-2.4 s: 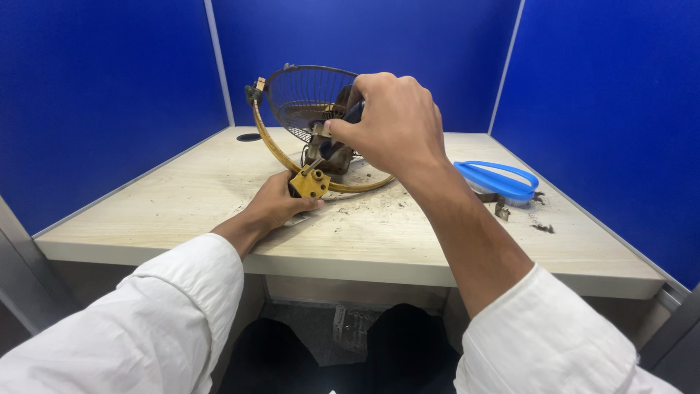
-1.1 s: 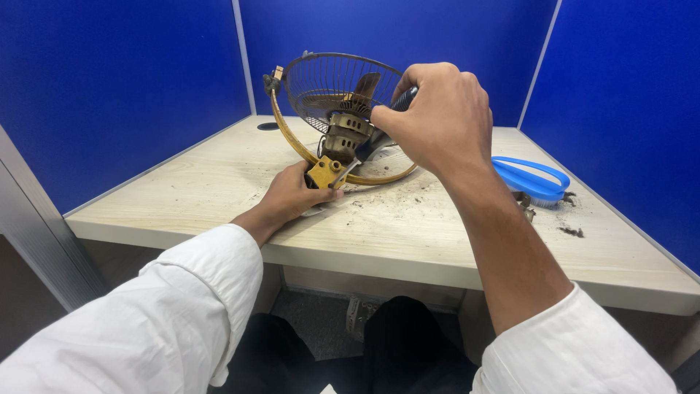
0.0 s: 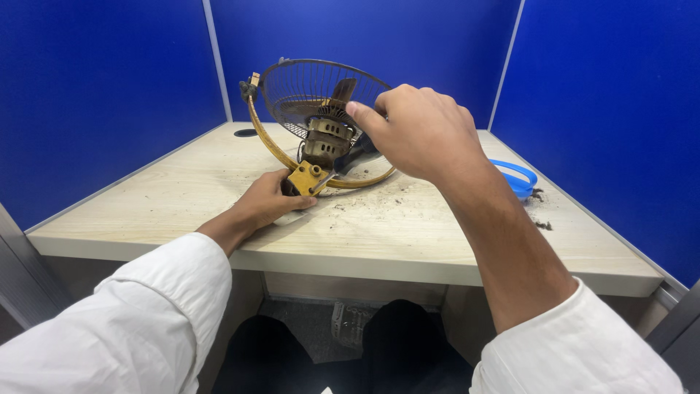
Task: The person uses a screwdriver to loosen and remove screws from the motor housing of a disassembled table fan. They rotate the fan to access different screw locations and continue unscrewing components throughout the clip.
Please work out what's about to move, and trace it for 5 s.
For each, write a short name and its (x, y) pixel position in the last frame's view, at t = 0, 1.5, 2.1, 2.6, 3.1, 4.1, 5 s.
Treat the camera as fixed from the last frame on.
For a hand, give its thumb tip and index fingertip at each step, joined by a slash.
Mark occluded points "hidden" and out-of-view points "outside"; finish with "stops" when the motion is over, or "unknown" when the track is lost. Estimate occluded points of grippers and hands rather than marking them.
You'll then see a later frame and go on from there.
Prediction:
right hand: (353, 111)/(384, 140) (338, 130)/(365, 120) (329, 131)/(365, 121) (341, 128)/(353, 115) (345, 120)/(360, 120) (355, 111)/(376, 117) (347, 136)/(370, 118)

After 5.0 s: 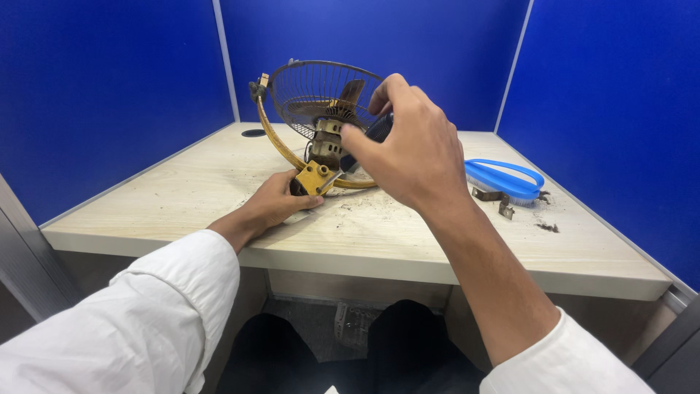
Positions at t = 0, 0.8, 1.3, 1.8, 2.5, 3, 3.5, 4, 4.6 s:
black-handled screwdriver: (353, 155) (355, 153) (356, 154) (362, 158) (367, 159) (359, 153) (355, 154) (353, 157) (359, 153)
right hand: (358, 138)/(381, 120) (364, 141)/(374, 106) (354, 125)/(387, 115) (371, 125)/(385, 111) (367, 105)/(405, 138) (365, 112)/(371, 102) (364, 121)/(381, 123) (362, 143)/(371, 114) (369, 123)/(392, 111)

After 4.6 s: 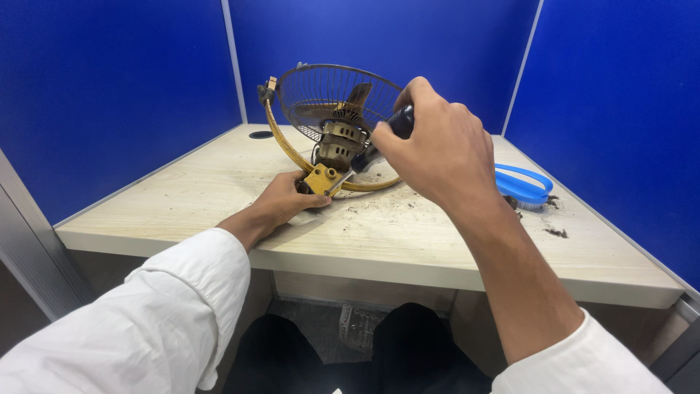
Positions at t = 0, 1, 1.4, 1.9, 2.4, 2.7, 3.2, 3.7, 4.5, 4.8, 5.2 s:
right hand: (377, 125)/(400, 114) (374, 138)/(384, 103) (347, 111)/(386, 109) (362, 121)/(396, 120) (373, 136)/(381, 105) (373, 120)/(379, 110) (376, 140)/(381, 115) (362, 119)/(380, 116) (370, 142)/(377, 117) (372, 137)/(378, 111) (373, 138)/(380, 117)

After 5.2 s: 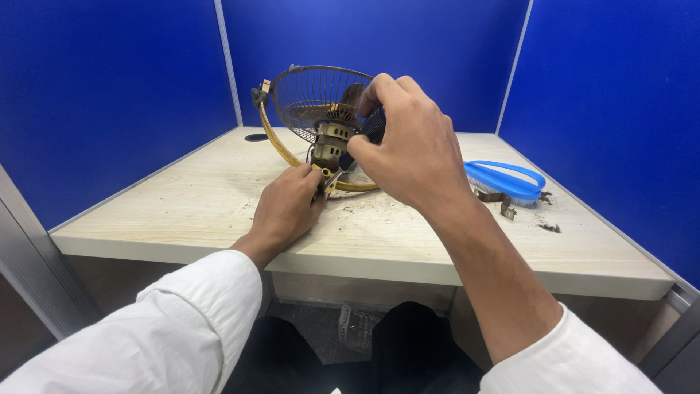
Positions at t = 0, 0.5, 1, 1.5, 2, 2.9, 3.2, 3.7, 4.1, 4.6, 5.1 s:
rusty table fan with yellow frame: (332, 130) (332, 130) (330, 129) (333, 131) (333, 132) (333, 132) (329, 130) (324, 129) stops
black-handled screwdriver: (351, 155) (349, 154) (353, 155) (350, 160) (346, 160) (353, 160) (345, 147) (339, 145) (339, 145) (336, 143) (340, 149)
right hand: (365, 137)/(371, 116) (357, 133)/(360, 112) (347, 127)/(372, 119) (351, 132)/(358, 113) (357, 145)/(364, 123) (347, 126)/(361, 120) (339, 136)/(353, 106) (324, 102)/(358, 119) (325, 116)/(354, 120) (326, 136)/(346, 110) (323, 117)/(344, 117)

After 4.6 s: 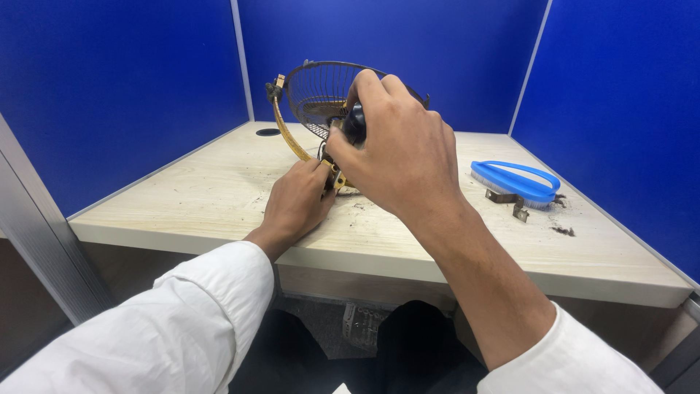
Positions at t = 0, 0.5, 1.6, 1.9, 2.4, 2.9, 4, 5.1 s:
rusty table fan with yellow frame: (329, 126) (331, 128) (328, 128) (335, 127) (336, 127) (341, 127) (347, 132) (347, 133)
black-handled screwdriver: (349, 138) (353, 145) (354, 140) (354, 138) (356, 140) (357, 148) (462, 189) (477, 188)
small metal screw: hidden hidden hidden hidden hidden hidden (387, 175) (434, 210)
left hand: (332, 192)/(324, 183) (332, 193)/(325, 182) (330, 191)/(322, 183) (331, 191)/(323, 180) (332, 191)/(325, 180) (329, 186)/(321, 183) (355, 190)/(345, 187) (416, 196)/(410, 198)
right hand: (340, 131)/(360, 105) (338, 112)/(358, 113) (332, 121)/(358, 110) (347, 124)/(360, 106) (353, 125)/(363, 107) (356, 110)/(369, 106) (523, 175)/(512, 183) (541, 182)/(530, 188)

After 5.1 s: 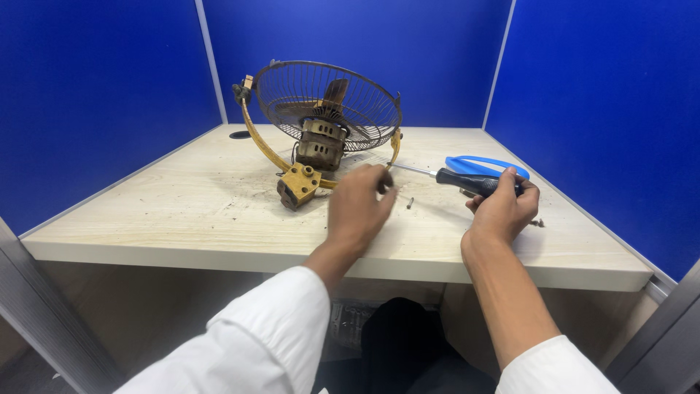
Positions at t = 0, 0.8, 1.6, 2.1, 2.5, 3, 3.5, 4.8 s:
black-handled screwdriver: (454, 178) (401, 173) (367, 148) (343, 135) (334, 135) (346, 145) (342, 145) (342, 136)
left hand: (395, 188)/(389, 191) (319, 187)/(304, 185) (319, 190)/(301, 172) (321, 190)/(304, 183) stops
right hand: (514, 169)/(505, 176) (452, 144)/(446, 151) (389, 106)/(395, 110) (338, 77)/(349, 89) (334, 86)/(339, 91) (352, 84)/(380, 104) (352, 95)/(372, 96) (336, 97)/(359, 99)

